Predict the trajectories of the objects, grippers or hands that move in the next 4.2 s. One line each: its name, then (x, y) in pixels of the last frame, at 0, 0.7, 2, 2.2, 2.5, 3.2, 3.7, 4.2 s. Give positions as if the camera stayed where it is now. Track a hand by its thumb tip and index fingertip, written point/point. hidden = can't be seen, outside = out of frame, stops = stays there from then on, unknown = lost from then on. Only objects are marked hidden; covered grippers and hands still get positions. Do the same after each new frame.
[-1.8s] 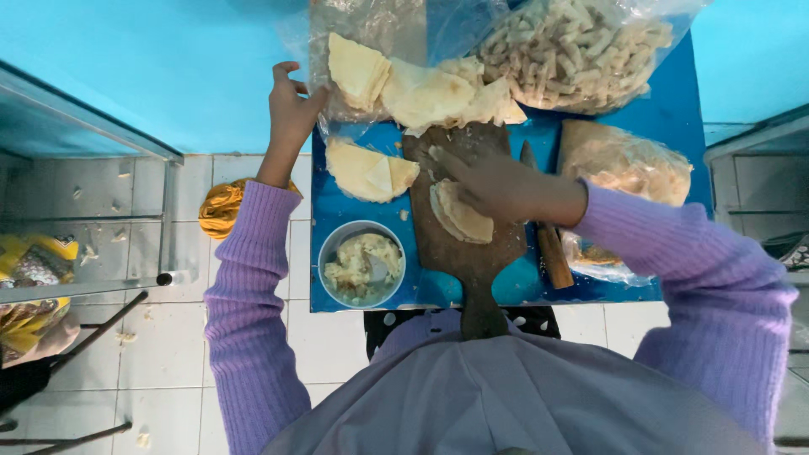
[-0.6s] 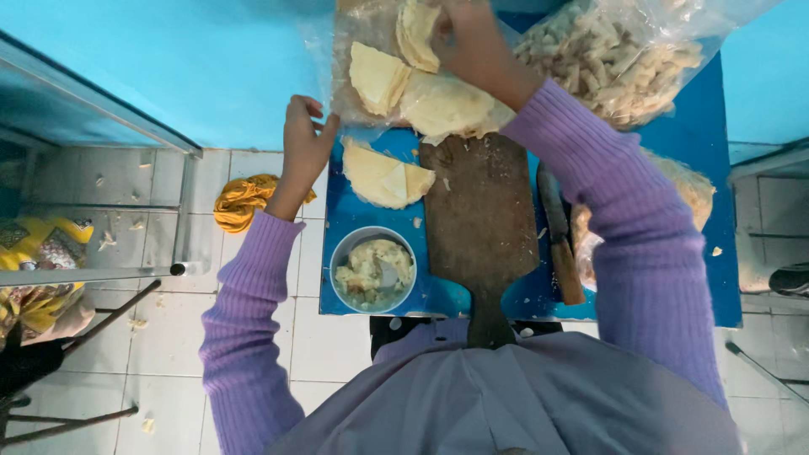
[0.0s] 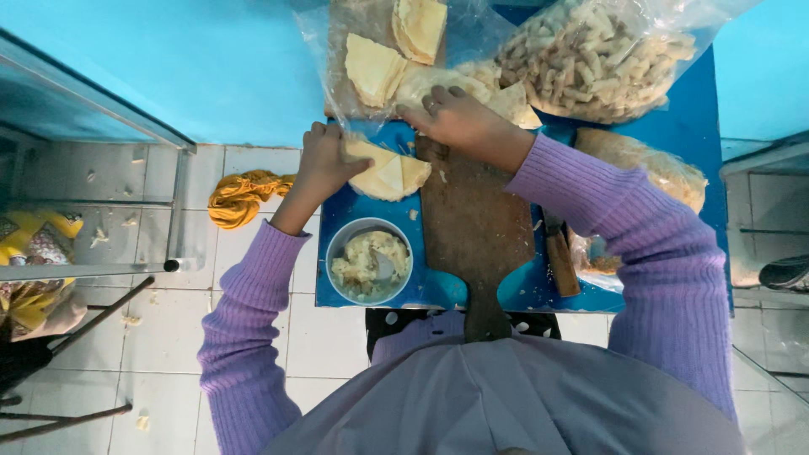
large stack of pastry wrappers: (386, 172) (380, 154) (462, 184) (453, 178) (467, 187) (465, 218) (460, 225) (478, 225)
round pastry wrapper sheet: (436, 86) (450, 54) (455, 211) hidden hidden hidden hidden hidden
knife with wooden handle: (555, 235) (555, 235) (555, 235) (555, 235) (555, 235) (555, 235) (547, 194) (505, 252)
left hand: (368, 162)/(342, 132) (370, 141)/(364, 120) (404, 108)/(445, 134) (437, 152)/(451, 119) (440, 170)/(453, 144) (435, 198)/(438, 174) (446, 227)/(442, 198) (433, 261)/(429, 217)
right hand: (437, 119)/(404, 97) (463, 34)/outside (475, 181)/(460, 158) (463, 224)/(457, 192) (478, 214)/(480, 127) (496, 218)/(515, 153) (540, 251)/(554, 201) (504, 308)/(508, 259)

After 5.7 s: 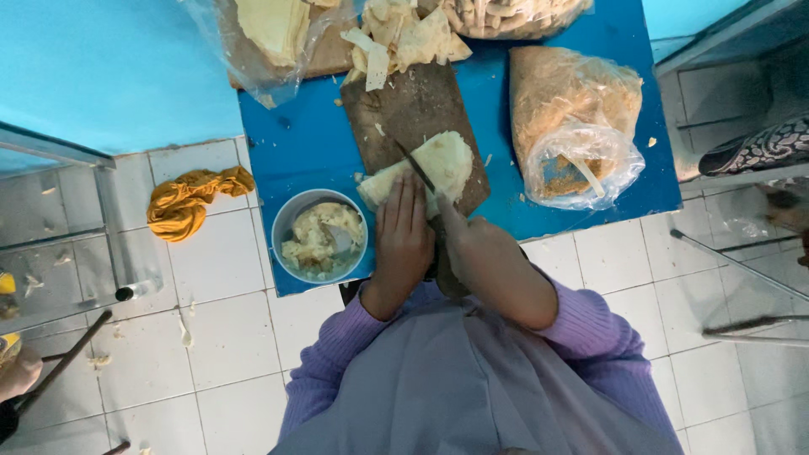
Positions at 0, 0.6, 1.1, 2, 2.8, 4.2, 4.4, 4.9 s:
large stack of pastry wrappers: (420, 172) (421, 170) (422, 173) (419, 179) (419, 177) (445, 168) (445, 168) (393, 151)
cut wedge of pastry wrappers: hidden hidden hidden hidden hidden (402, 189) (346, 107) (333, 118)
knife with wooden handle: (427, 183) (419, 182) (429, 193) (430, 206) (432, 203) (505, 133) (505, 130) (517, 126)
left hand: (421, 223)/(417, 182) (420, 222)/(412, 183) (419, 223)/(412, 183) (411, 222)/(402, 184) (410, 223)/(402, 182) (396, 192)/(381, 174) (354, 107)/(344, 104) (338, 126)/(333, 107)
right hand: (458, 244)/(448, 196) (451, 245)/(444, 200) (460, 257)/(452, 212) (463, 266)/(452, 226) (467, 267)/(456, 229) (494, 184)/(515, 123) (495, 184)/(515, 127) (409, 167)/(403, 115)

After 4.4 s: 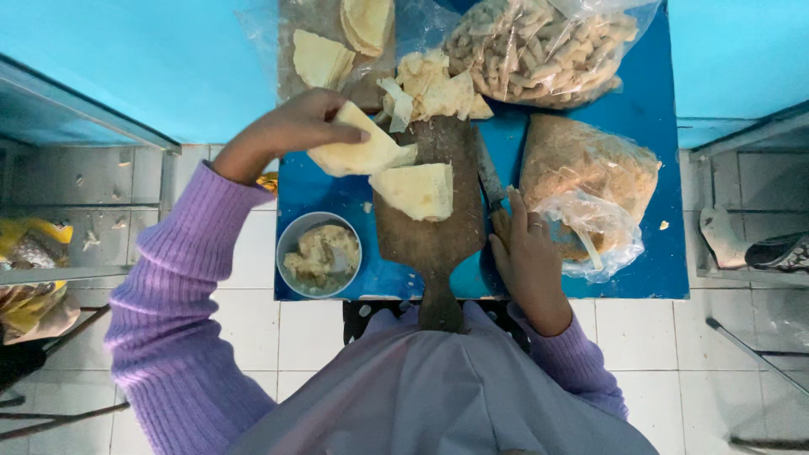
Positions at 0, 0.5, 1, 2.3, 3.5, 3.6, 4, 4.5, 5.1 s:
large stack of pastry wrappers: (416, 190) (395, 189) (398, 193) (405, 190) (416, 222) (415, 218) (413, 224) (420, 226) (413, 229)
cut wedge of pastry wrappers: (354, 144) (334, 153) (313, 110) (316, 59) stops
knife with wooden handle: (493, 192) (433, 181) stops
thin translucent wrapper piece: hidden hidden hidden hidden hidden hidden (423, 198) (424, 166) (423, 166)
left hand: (363, 145)/(359, 140) (342, 160)/(344, 142) (320, 110)/(319, 99) (390, 301)/(389, 293) (395, 239)/(421, 217) (393, 240)/(419, 215) (401, 234)/(415, 214) (394, 241)/(415, 222) (395, 243)/(418, 226)
right hand: (491, 239)/(517, 188) (401, 209)/(401, 161) (391, 165)/(393, 107) (414, 205)/(432, 141) (419, 248)/(423, 216) (417, 244)/(421, 215) (443, 197)/(449, 159) (438, 195)/(436, 165) (429, 225)/(425, 193)

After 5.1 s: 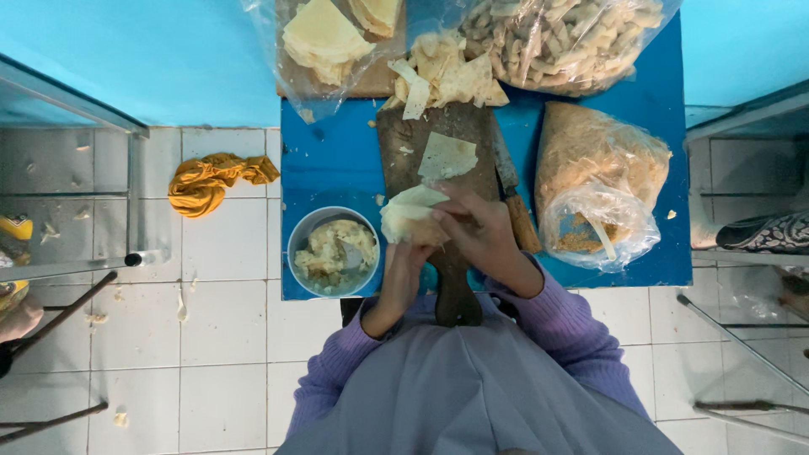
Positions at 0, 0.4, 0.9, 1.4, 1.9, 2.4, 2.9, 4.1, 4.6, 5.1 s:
large stack of pastry wrappers: (415, 217) (423, 230) (426, 231) (417, 220) (423, 226) (423, 237) stops
left hand: (401, 232)/(423, 215) (406, 242)/(415, 224) (407, 245)/(420, 230) (390, 245)/(424, 225) (424, 244)/(428, 225) (411, 251)/(420, 233) (407, 252)/(419, 236) (412, 252)/(417, 233) (397, 255)/(411, 233) (416, 253)/(425, 233)
right hand: (441, 215)/(439, 182) (475, 160)/(473, 141) (459, 193)/(454, 165) (432, 243)/(428, 217) (447, 227)/(448, 182) (460, 187)/(452, 159) (466, 211)/(463, 184) (468, 201)/(464, 183) (460, 234)/(467, 208) (445, 243)/(449, 211)

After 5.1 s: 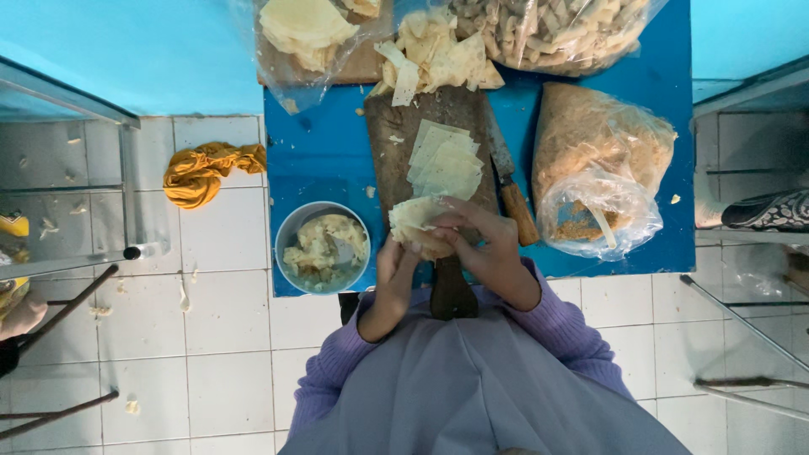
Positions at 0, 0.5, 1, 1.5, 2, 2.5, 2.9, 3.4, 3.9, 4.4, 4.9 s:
large stack of pastry wrappers: (421, 225) (417, 230) (416, 230) (419, 227) (414, 241) (402, 244) (418, 232) (424, 237) (418, 238) (400, 251) (416, 245)
left hand: (412, 242)/(420, 221) (405, 244)/(410, 228) (402, 244)/(409, 227) (408, 247)/(421, 230) (405, 259)/(406, 237) (393, 264)/(391, 233) (418, 259)/(425, 234) (423, 253)/(425, 234) (421, 251)/(419, 233) (398, 265)/(389, 232) (406, 263)/(408, 238)
right hand: (441, 231)/(444, 199) (486, 174)/(490, 157) (466, 218)/(468, 199) (434, 242)/(438, 217) (500, 186)/(505, 162) (478, 228)/(469, 207) (433, 254)/(446, 223) (442, 247)/(446, 206) (461, 226)/(457, 191) (477, 214)/(473, 206) (468, 247)/(474, 227)

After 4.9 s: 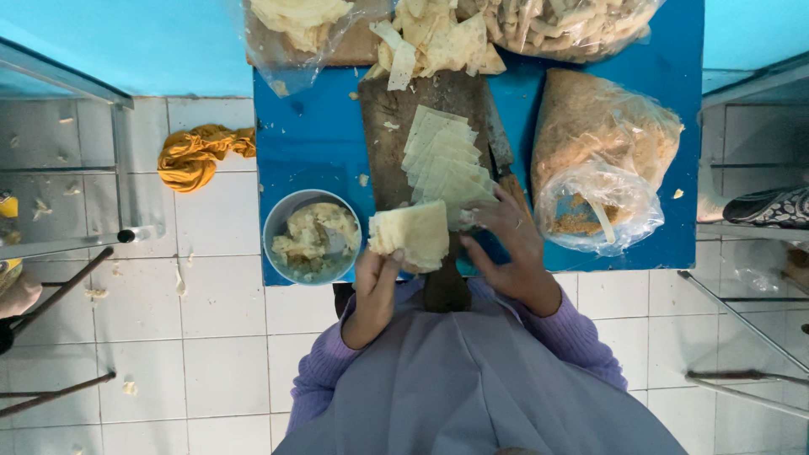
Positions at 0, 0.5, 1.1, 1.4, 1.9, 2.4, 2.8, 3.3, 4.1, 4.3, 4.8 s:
large stack of pastry wrappers: (410, 235) (415, 231) (395, 241) (427, 243) (442, 155) hidden hidden hidden hidden hidden hidden
pale blue bowl of filling: (311, 236) (311, 236) (311, 236) (311, 236) (311, 236) (336, 225) (343, 230) (346, 234) (319, 228) stops
left hand: (399, 253)/(401, 227) (419, 251)/(419, 231) (389, 250)/(387, 224) (421, 252)/(428, 233) (363, 268)/(341, 238) (385, 255)/(281, 210) (390, 244)/(330, 261) (388, 248)/(350, 272) (447, 264)/(438, 231) (469, 233)/(459, 196) (462, 232)/(454, 202)
right hand: (462, 238)/(467, 218) (441, 239)/(451, 214) (468, 227)/(467, 209) (459, 263)/(475, 198) (448, 171)/(457, 95) (365, 28)/outside (400, 239)/(365, 218) (402, 258)/(373, 245) (510, 193)/(473, 175) (496, 200)/(471, 172) (488, 198)/(462, 174)

